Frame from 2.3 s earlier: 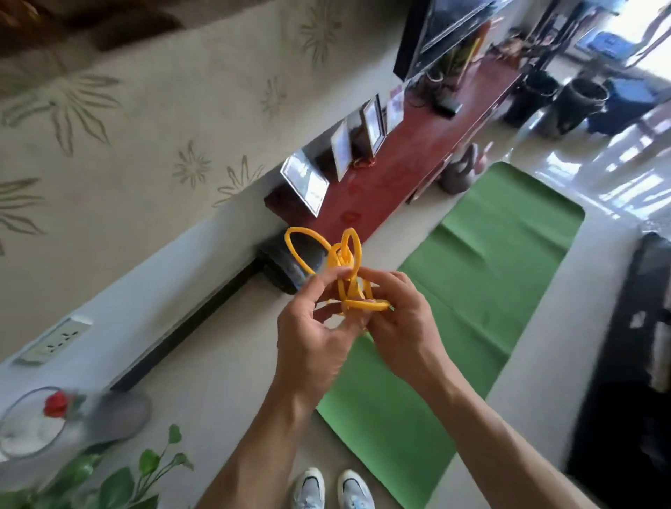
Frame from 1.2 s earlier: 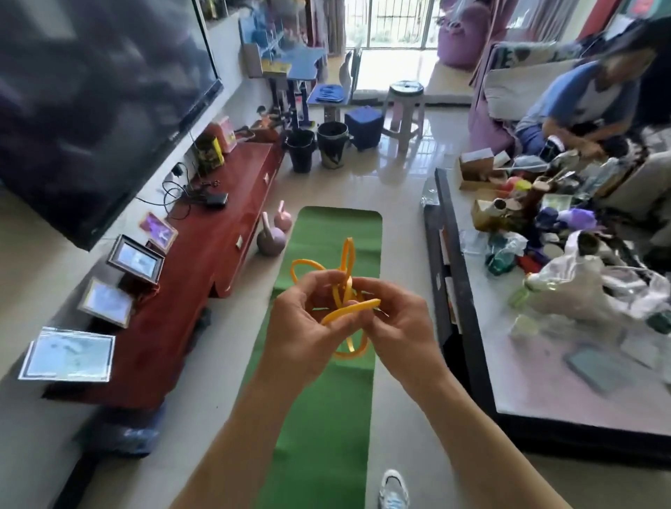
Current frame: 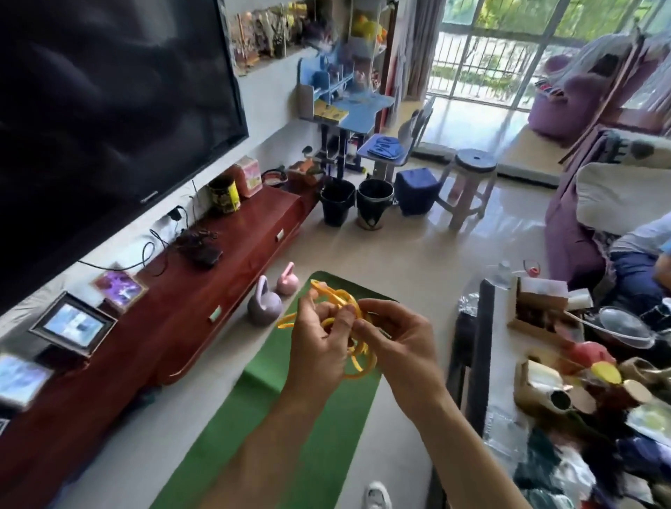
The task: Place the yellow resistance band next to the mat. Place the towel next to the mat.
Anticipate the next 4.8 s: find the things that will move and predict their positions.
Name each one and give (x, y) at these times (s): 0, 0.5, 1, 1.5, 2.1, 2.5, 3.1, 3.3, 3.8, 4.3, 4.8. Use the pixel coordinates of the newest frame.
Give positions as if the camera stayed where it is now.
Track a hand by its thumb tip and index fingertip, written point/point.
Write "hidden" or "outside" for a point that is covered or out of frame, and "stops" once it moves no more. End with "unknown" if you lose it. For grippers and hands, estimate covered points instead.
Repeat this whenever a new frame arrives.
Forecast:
yellow resistance band: (338, 320) (269, 280) (251, 285) (256, 333) (262, 347) (251, 340) (251, 340) (251, 340) (251, 340) (251, 340) hidden
left hand: (351, 302)/(339, 287) (283, 230)/(285, 224) (240, 246)/(242, 243) (243, 315)/(245, 308) (247, 331)/(250, 325) (243, 322)/(246, 320) (258, 274)/(258, 273) (268, 239)/(272, 240) (339, 197)/(350, 197) (587, 292)/(596, 298) outside
right hand: (351, 323)/(356, 306) (288, 239)/(288, 226) (240, 247)/(243, 240) (247, 313)/(249, 306) (254, 335)/(256, 328) (253, 325)/(254, 318) (275, 275)/(278, 273) (283, 239)/(288, 238) (366, 218)/(377, 214) (667, 348)/(670, 346) outside

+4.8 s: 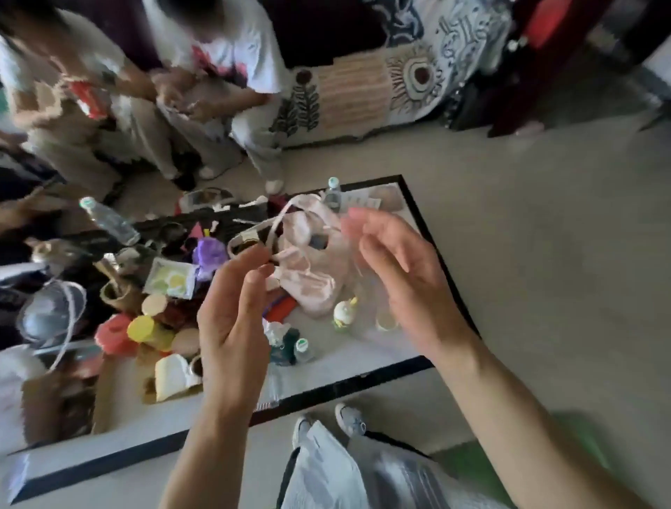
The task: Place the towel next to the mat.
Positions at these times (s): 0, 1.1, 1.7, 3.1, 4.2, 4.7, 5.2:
folded blue towel: (383, 257) (383, 257) (383, 257) (383, 257) (427, 249) (495, 271) (539, 379)
left hand: (255, 268)/(272, 250) outside (623, 120)/(611, 119) (392, 265)/(383, 280) (432, 259)/(432, 260) (502, 282)/(497, 283) (556, 393)/(555, 392)
right hand: (362, 237)/(347, 216) outside outside (389, 241)/(384, 238) (427, 246)/(421, 241) (492, 260)/(493, 256) (521, 367)/(518, 364)

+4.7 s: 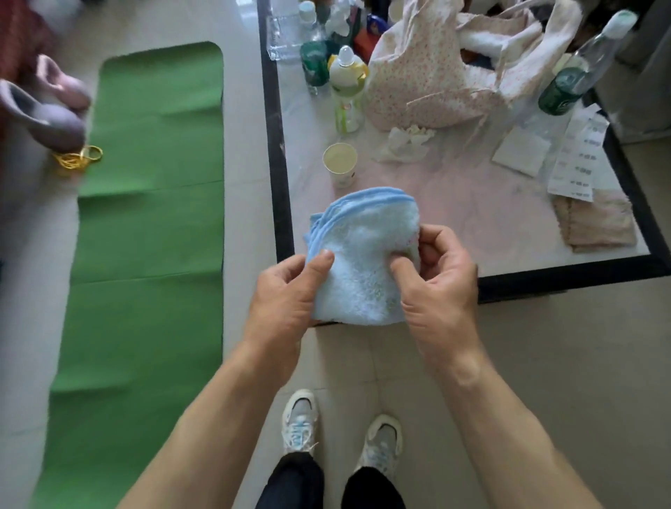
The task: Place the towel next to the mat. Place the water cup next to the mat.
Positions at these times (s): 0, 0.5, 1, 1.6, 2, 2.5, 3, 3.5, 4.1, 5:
folded blue towel: (364, 257) (137, 242) outside outside outside (216, 11) (242, 77) stops
left hand: (334, 255)/(340, 263) (90, 244)/(94, 246) outside outside outside (203, 7)/(200, 3) (230, 72)/(230, 73) (201, 29)/(205, 32) outside outside
right hand: (392, 255)/(396, 238) (156, 206)/(165, 208) outside outside outside outside (243, 65)/(247, 63) (224, 16)/(233, 20) outside outside

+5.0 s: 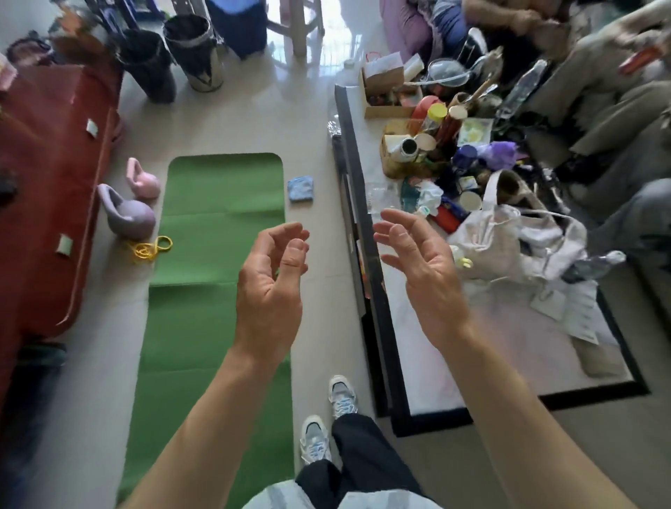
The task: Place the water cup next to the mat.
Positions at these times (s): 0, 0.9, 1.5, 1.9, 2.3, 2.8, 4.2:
paper water cup: (435, 309) (435, 309) (435, 310) (415, 306) (359, 284) (310, 247) (298, 210)
left hand: (301, 245)/(309, 230) (451, 332)/(446, 320) (436, 320)/(427, 303) (415, 319)/(406, 299) (359, 298)/(349, 273) (309, 261)/(299, 239) (296, 216)/(292, 207)
right hand: (391, 228)/(380, 214) (483, 316)/(483, 304) (436, 321)/(438, 301) (414, 317)/(418, 297) (357, 297)/(365, 271) (309, 260)/(316, 235) (298, 216)/(302, 205)

